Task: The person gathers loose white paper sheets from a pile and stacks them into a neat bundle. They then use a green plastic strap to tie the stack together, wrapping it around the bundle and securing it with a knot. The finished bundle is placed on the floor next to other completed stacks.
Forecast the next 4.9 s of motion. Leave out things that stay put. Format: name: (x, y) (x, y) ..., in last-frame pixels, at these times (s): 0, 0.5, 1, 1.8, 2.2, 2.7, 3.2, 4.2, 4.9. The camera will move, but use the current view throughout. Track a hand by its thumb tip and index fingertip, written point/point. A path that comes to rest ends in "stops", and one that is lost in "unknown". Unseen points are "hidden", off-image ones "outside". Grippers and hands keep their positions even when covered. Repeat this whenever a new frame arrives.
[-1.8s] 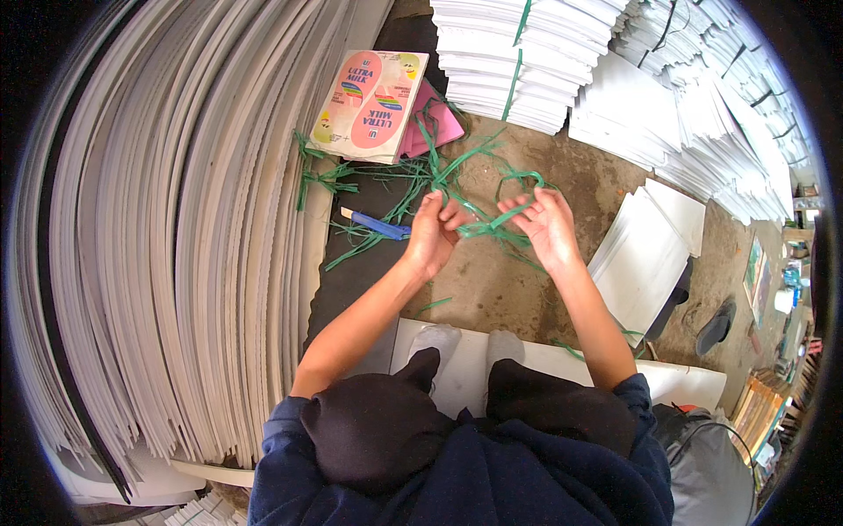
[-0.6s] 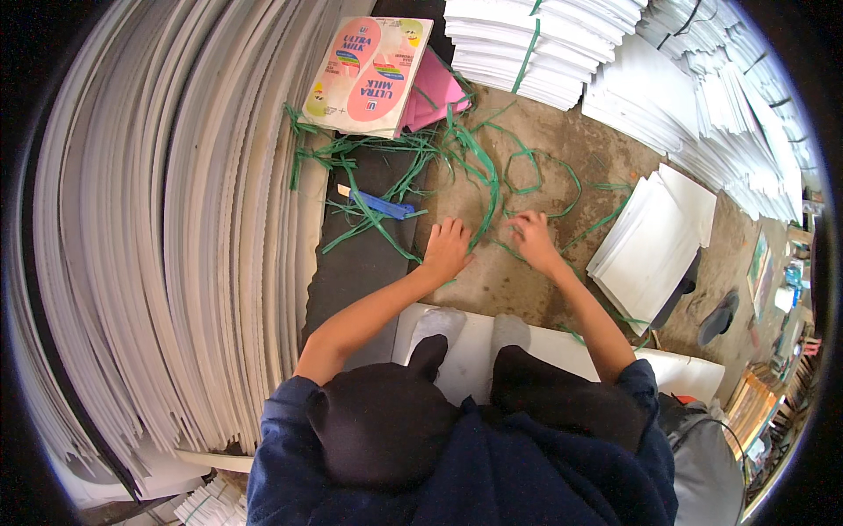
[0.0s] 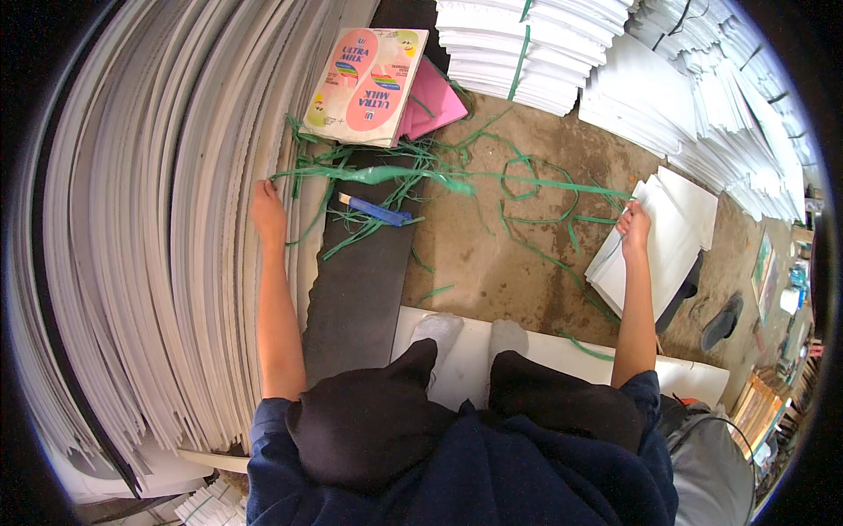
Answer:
long green plastic strap: (580, 191) (565, 181) (605, 194) (453, 248) (497, 196) (520, 221) (517, 234) (542, 188) (621, 224)
tangle of green plastic straps: (369, 175) (376, 169) (360, 178) (358, 180) (358, 180) (358, 180) (358, 180) (355, 176) (240, 258)
left hand: (270, 183)/(269, 188) (419, 192)/(415, 171) (334, 176)/(320, 170) (423, 138)/(425, 159) (489, 220)/(480, 237) (499, 242)/(496, 250) (449, 159)/(447, 151) (400, 157)/(396, 152) (587, 32)/(610, 63)
right hand: (632, 197)/(623, 202) (618, 183)/(609, 197) (668, 206)/(659, 211) (489, 307)/(493, 304) (512, 218)/(498, 209) (541, 207)/(530, 205) (547, 216)/(541, 212) (597, 171)/(590, 166) (647, 123)/(634, 116)

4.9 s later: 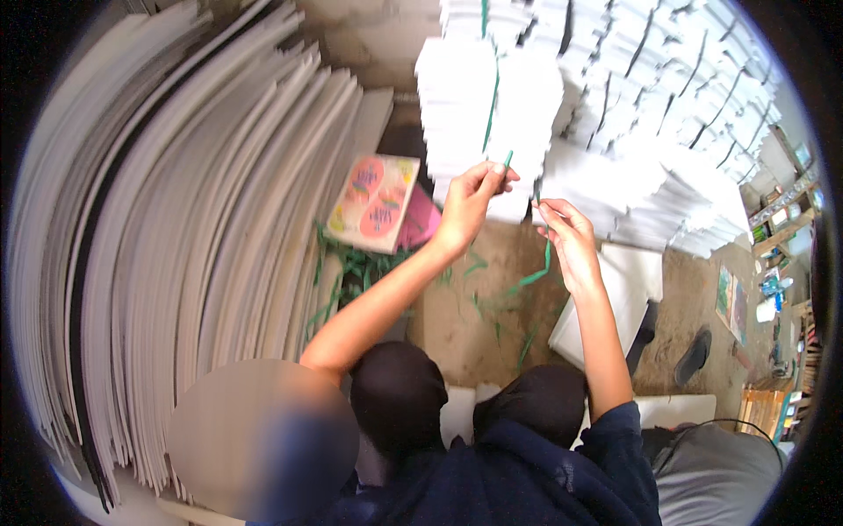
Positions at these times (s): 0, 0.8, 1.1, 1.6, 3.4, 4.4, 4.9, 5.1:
long green plastic strap: (540, 270) (527, 179) (522, 187) (521, 187) (510, 187) stops
left hand: (501, 167)/(517, 179) (516, 175)/(522, 173) (511, 175)/(518, 175) (506, 187)/(503, 186) (500, 186)/(501, 191) (492, 197)/(490, 187) (503, 191)/(504, 185) (505, 189)/(512, 188)
right hand: (544, 207)/(539, 205) (527, 181)/(536, 184) (522, 183)/(534, 180) (528, 176)/(547, 159) (517, 188)/(532, 166) (513, 192)/(535, 182) (520, 189)/(539, 184) (522, 188)/(541, 181)

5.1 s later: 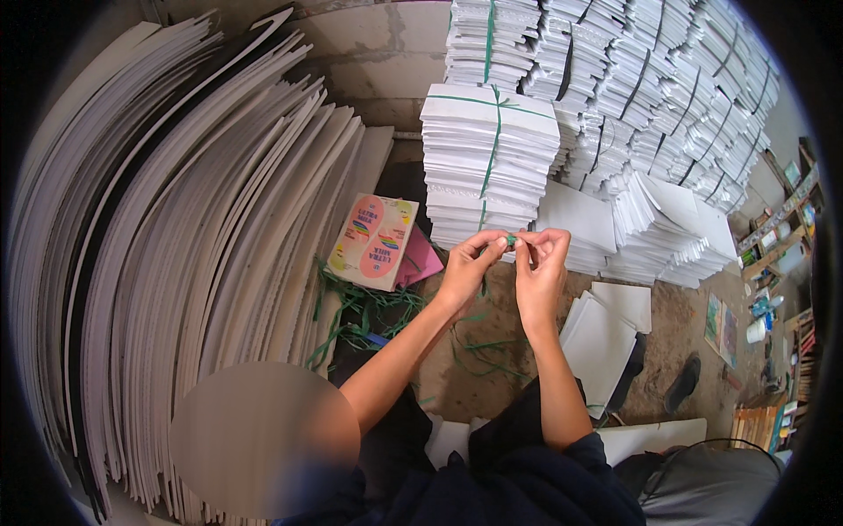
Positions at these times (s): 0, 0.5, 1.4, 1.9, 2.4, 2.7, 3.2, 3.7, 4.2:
left hand: (505, 244)/(512, 241) (511, 249)/(511, 240) (516, 246)/(515, 246) (506, 241)/(505, 241) (503, 250)/(498, 249) (496, 248)/(492, 247) (493, 249)/(492, 246) (483, 237)/(466, 260) (473, 239)/(460, 257)
right hand: (521, 243)/(539, 237) (533, 243)/(550, 240) (531, 239)/(556, 230) (524, 242)/(553, 223) (522, 250)/(548, 241) (524, 254)/(550, 250) (501, 258)/(523, 240) (537, 247)/(556, 242) (549, 251)/(576, 248)

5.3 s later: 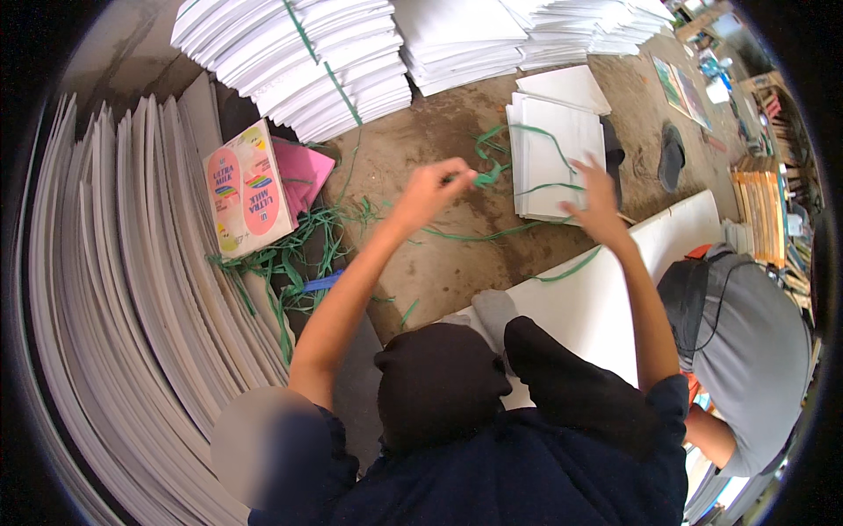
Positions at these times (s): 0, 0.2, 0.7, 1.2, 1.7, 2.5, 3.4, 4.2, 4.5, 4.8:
long green plastic strap: (490, 175) (521, 191) (467, 75) (455, 150) (468, 182) (429, 188) (437, 191) (495, 231) stops
left hand: (475, 177)/(466, 183) (508, 185)/(496, 187) (212, 131)/(228, 150) (251, 262)/(225, 232) (397, 185)/(397, 201) (251, 217)/(261, 222) (396, 198)/(395, 206) (503, 174)/(481, 157) (536, 161)/(502, 157) (542, 167)/(513, 163)
right hand: (572, 199)/(581, 168) (543, 205)/(533, 180) (758, 147)/(751, 141) (551, 148)/(550, 152) (517, 129)/(524, 141) (603, 195)/(612, 211) (490, 184)/(488, 188) (599, 179)/(615, 181) (584, 175)/(604, 173) (585, 171)/(603, 168)

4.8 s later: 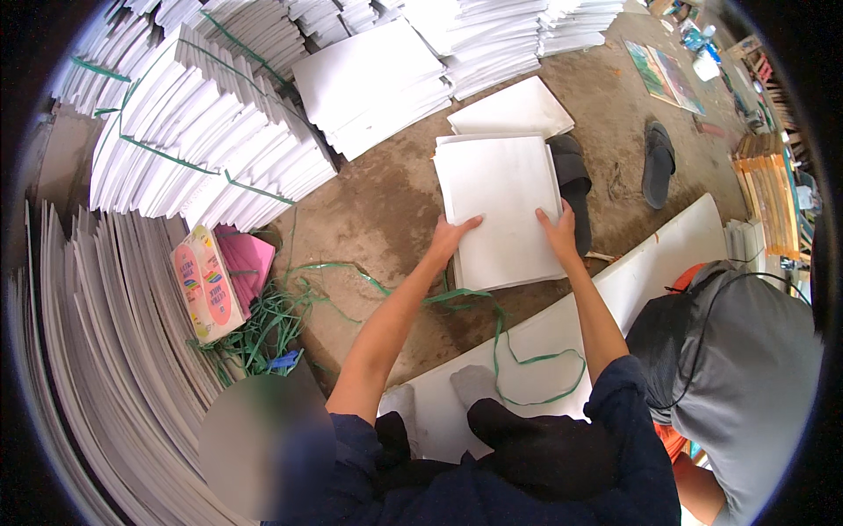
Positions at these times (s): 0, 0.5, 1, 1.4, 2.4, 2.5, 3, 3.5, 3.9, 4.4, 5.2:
long green plastic strap: (450, 296) (450, 296) (450, 296) (450, 296) (450, 296) (450, 296) (450, 296) (450, 296) (450, 296) (463, 280) (333, 257)
stack of white paper sheets: (501, 210) (469, 116) (404, 188) (408, 182) (396, 201) (394, 202) (409, 198) (339, 271) (341, 311) (331, 299) (386, 274)
left hand: (478, 221)/(453, 215) (431, 171)/(392, 121) (377, 227)/(351, 184) (386, 225)/(354, 184) (382, 238)/(360, 204) (384, 238)/(361, 203) (379, 237)/(354, 200) (308, 266)/(282, 236) (310, 303)/(306, 292) (298, 300)/(308, 293) (355, 275)/(381, 269)
right hand: (536, 211)/(563, 199) (520, 138)/(549, 99) (451, 210)/(478, 157) (455, 215)/(469, 171) (433, 174)/(435, 148) (433, 186)/(433, 151) (495, 174)/(506, 109) (398, 239)/(423, 204) (404, 267)/(406, 256) (426, 288)/(427, 282) (431, 230)/(427, 241)

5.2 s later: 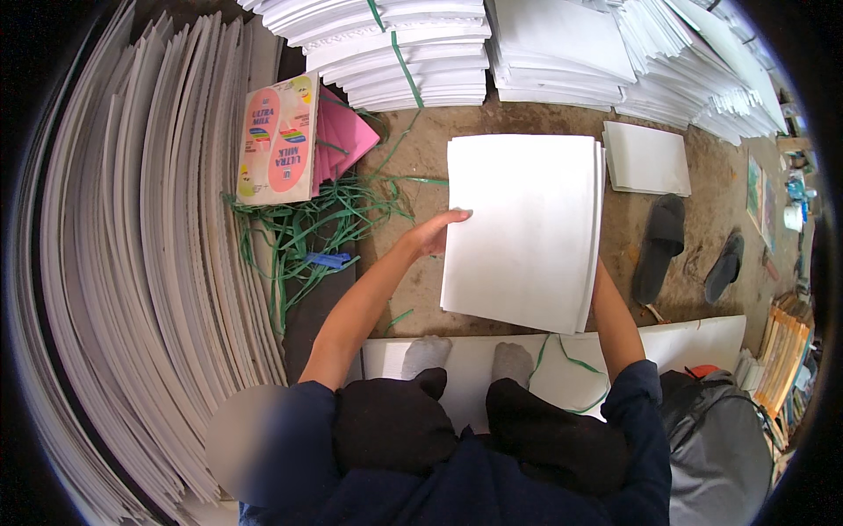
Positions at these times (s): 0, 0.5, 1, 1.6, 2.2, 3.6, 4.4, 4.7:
long green plastic strap: (428, 180) (442, 200) (607, 277) (568, 227) (577, 242) (533, 255) (561, 262) (561, 262)
stack of white paper sheets: (523, 230) (538, 245) (508, 221) (486, 227) (486, 227) (486, 227) (476, 206) (480, 204)
left hand: (471, 212)/(484, 218) (485, 209)/(500, 225) (456, 207)/(463, 214) (423, 255)/(431, 223) (405, 226)/(404, 218) (404, 189)/(406, 176) (375, 203)/(379, 208) (397, 189)/(397, 202)
right hand: (546, 208)/(531, 215) (564, 223)/(547, 230) (569, 216)/(564, 221) (580, 221)/(584, 226) (607, 220)/(616, 228) (546, 249)/(553, 233) (538, 245)/(542, 231) (549, 194)/(556, 201)

